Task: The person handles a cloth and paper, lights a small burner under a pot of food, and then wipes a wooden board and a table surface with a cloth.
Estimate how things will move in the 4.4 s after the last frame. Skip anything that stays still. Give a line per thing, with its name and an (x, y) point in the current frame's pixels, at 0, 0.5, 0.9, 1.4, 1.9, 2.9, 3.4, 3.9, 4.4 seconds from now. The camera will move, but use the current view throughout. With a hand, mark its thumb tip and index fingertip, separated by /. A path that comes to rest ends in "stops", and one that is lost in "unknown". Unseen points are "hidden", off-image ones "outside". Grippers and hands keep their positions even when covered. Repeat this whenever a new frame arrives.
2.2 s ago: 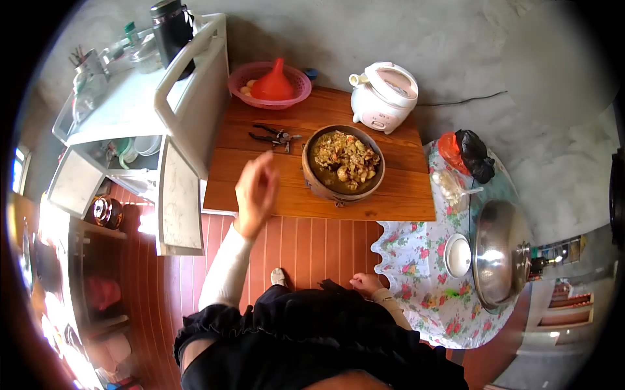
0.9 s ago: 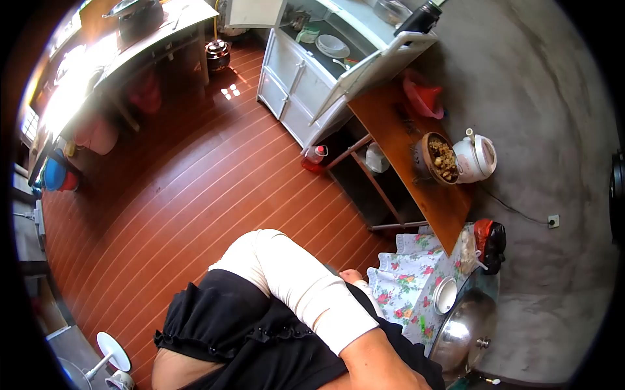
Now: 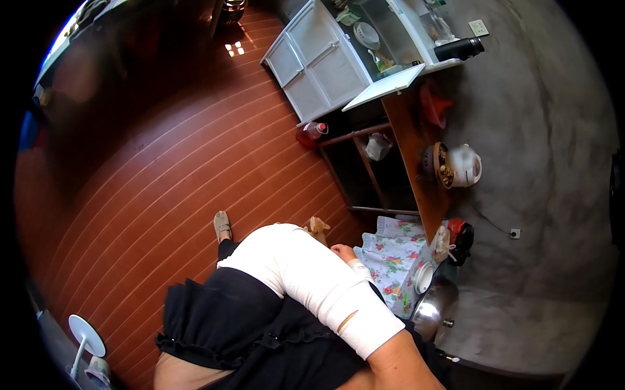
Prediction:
left hand: outside outside (251, 285)/(275, 286) (310, 198)/(315, 198) (246, 246)/(245, 244) (175, 211)/(175, 213) (154, 195)/(158, 196) (111, 137)/(113, 140) (100, 141)/(104, 146)
right hand: (329, 250)/(331, 249) (315, 248)/(318, 244) (297, 251)/(299, 249) (280, 255)/(280, 254) (284, 275)/(281, 264) (272, 182)/(271, 181) (262, 129)/(262, 128) (199, 83)/(201, 82) (204, 51)/(208, 53)

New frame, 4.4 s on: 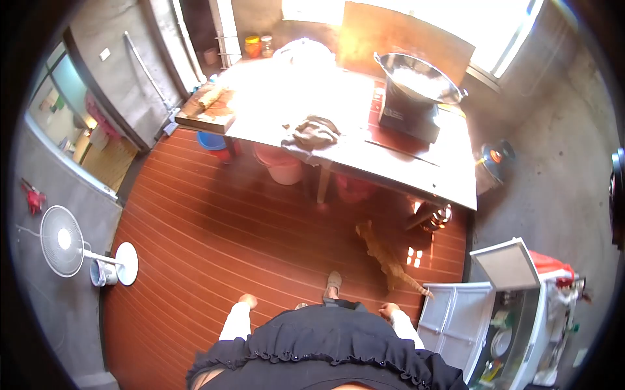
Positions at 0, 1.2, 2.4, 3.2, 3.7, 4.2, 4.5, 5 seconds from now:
beige cloth towel: (315, 132) (315, 132) (301, 121) (338, 87) (335, 93) (314, 116) stops
left hand: (255, 301)/(256, 303) (212, 241)/(215, 241) (195, 191)/(197, 195) (176, 206)/(178, 208) (185, 153)/(186, 154) (207, 97)/(202, 88) (210, 96)/(205, 93) (198, 93)/(201, 98)
right hand: (378, 310)/(380, 311) (286, 199)/(288, 199) (267, 106)/(269, 98) (306, 46)/(317, 40) (313, 27)/(322, 20) (260, 83)/(263, 82) (257, 108)/(264, 108) (254, 110)/(260, 111)

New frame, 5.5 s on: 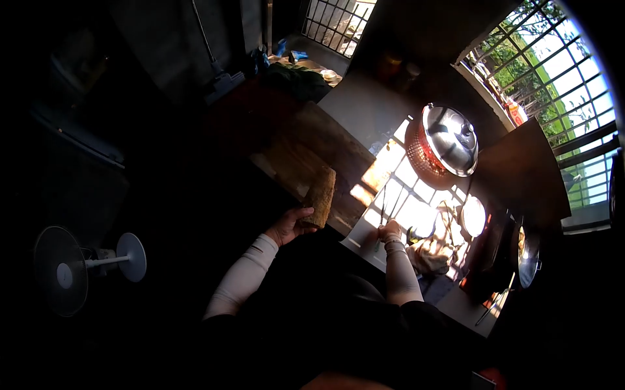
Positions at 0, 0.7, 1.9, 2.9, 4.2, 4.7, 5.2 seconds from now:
tan loofah scrubber: (319, 198) (337, 192) (371, 191) (308, 134) (367, 194) (263, 124) (275, 133)
pair of dark chopsticks: (390, 210) (384, 206) hidden hidden (174, 122) (201, 112) (190, 120)
left hand: (312, 209)/(318, 209) (326, 201)/(335, 200) (237, 203)/(241, 192) (183, 146)/(186, 147) (176, 120)/(178, 121) (203, 110)/(205, 111) (189, 120)/(191, 121)
right hand: (381, 226)/(387, 226) (372, 213)/(369, 215) (361, 193)/(371, 188) (291, 137)/(292, 127) (361, 181)/(367, 181) (281, 137)/(280, 124) (259, 143)/(260, 131)

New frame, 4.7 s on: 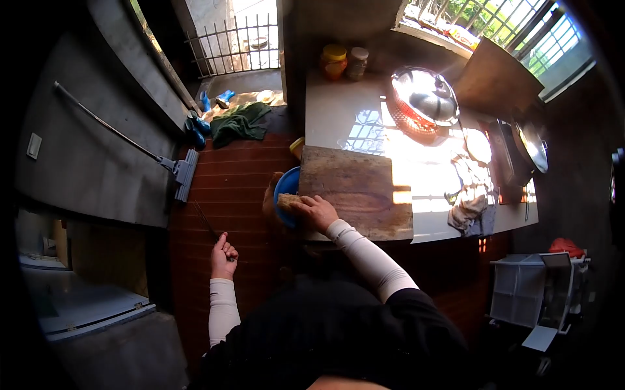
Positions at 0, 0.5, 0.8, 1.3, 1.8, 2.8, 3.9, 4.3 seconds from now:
tan loofah scrubber: (293, 204) (306, 202) (323, 177) (292, 170) (376, 182) (431, 190) stops
pair of dark chopsticks: (212, 229) (207, 244) (193, 245) (189, 266) (217, 227) hidden (301, 46) (254, 116)
wooden cutting board: (353, 193) (353, 193) (353, 193) (353, 193) (353, 193) (349, 184) (465, 42) (466, 29)
left hand: (223, 232)/(226, 232) (217, 251)/(220, 250) (205, 253)/(207, 252) (199, 272)/(203, 271) (232, 244)/(236, 242) (283, 199)/(286, 199) (307, 69)/(314, 74) (264, 128)/(271, 131)
right hand: (321, 204)/(311, 195) (300, 221)/(292, 211) (346, 189)/(348, 174) (287, 190)/(277, 183) (385, 195)/(397, 185) (406, 222)/(400, 221) (477, 91)/(471, 85) (488, 66)/(481, 63)

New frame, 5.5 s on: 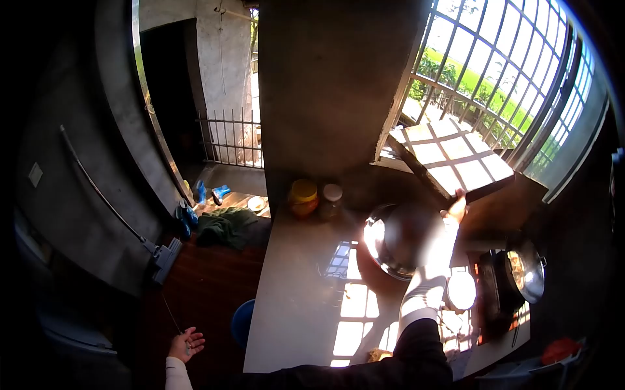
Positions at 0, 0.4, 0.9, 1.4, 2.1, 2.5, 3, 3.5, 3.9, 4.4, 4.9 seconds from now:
tan loofah scrubber: (379, 357) (379, 357) (379, 357) (379, 357) (366, 308) (346, 269) (357, 289) (249, 311) (323, 282) (276, 265) (297, 272)
pair of dark chopsticks: (175, 320) (173, 331) (189, 337) (199, 363) (191, 374) (192, 382) (193, 389) stops
wooden cutting board: (451, 158) (444, 155) (440, 157) stops
left hand: (187, 329)/(193, 328) (184, 337)/(190, 336) (203, 338)/(210, 335) (199, 351)/(205, 349) (191, 365)/(196, 363) (190, 369)/(195, 367) (189, 377)/(193, 376) stops
right hand: (460, 187)/(463, 194) (449, 184)/(453, 189) (451, 192)/(452, 191) (384, 350)/(394, 338) (355, 314)/(367, 305) (352, 269)/(361, 261) (360, 296)/(371, 287) (257, 317)/(256, 303) (323, 293)/(332, 281) (280, 273)/(284, 260) (312, 240)/(313, 229)

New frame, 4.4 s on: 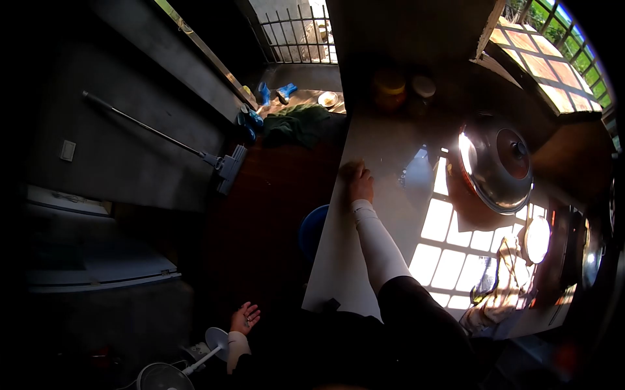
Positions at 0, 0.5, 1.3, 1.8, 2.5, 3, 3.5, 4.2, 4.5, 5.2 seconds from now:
tan loofah scrubber: (353, 172) (380, 182) (424, 202) (322, 286) (345, 314) (452, 314) (328, 303) (306, 313) (337, 311) (418, 176)
pair of dark chopsticks: (245, 317) (246, 316) (242, 290) (233, 303) (229, 311) (239, 298) (239, 300) (238, 303) (233, 306) hidden
left hand: (243, 304)/(248, 302) (245, 301)/(250, 300) (253, 293)/(257, 291) (242, 307)/(247, 305) (234, 315)/(238, 312) (247, 299)/(249, 298) (237, 294)/(244, 297) (240, 306)/(243, 309) (235, 304)/(237, 307) (249, 302)/(252, 305)
right hand: (357, 180)/(363, 165) (397, 142)/(399, 129) (420, 211)/(427, 200) (335, 282)/(336, 270) (353, 306)/(368, 299) (450, 308)/(459, 308) (336, 299)/(347, 287) (320, 307)/(334, 298) (355, 290)/(373, 280) (421, 181)/(425, 182)

